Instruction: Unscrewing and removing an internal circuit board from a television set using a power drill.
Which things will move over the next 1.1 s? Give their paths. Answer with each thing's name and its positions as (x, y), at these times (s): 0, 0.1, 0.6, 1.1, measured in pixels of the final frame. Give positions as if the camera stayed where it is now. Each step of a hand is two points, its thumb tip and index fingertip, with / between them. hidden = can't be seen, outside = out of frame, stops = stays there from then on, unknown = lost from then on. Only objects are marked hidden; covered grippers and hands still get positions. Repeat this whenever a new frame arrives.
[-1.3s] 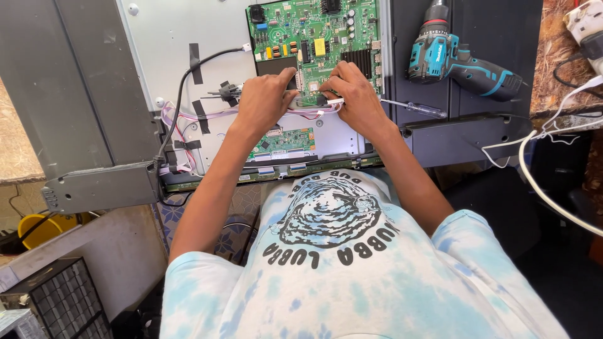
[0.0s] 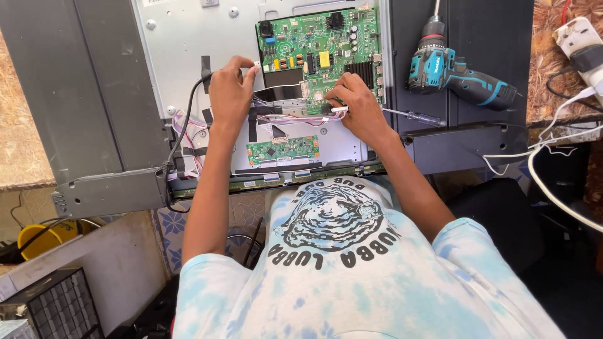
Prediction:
left hand: (257, 69)/(253, 69) (262, 72)/(258, 76) (272, 103)/(271, 98) (252, 121)/(256, 121)
right hand: (347, 103)/(330, 98) (343, 100)/(332, 97) (326, 70)/(329, 45) (326, 63)/(329, 43)

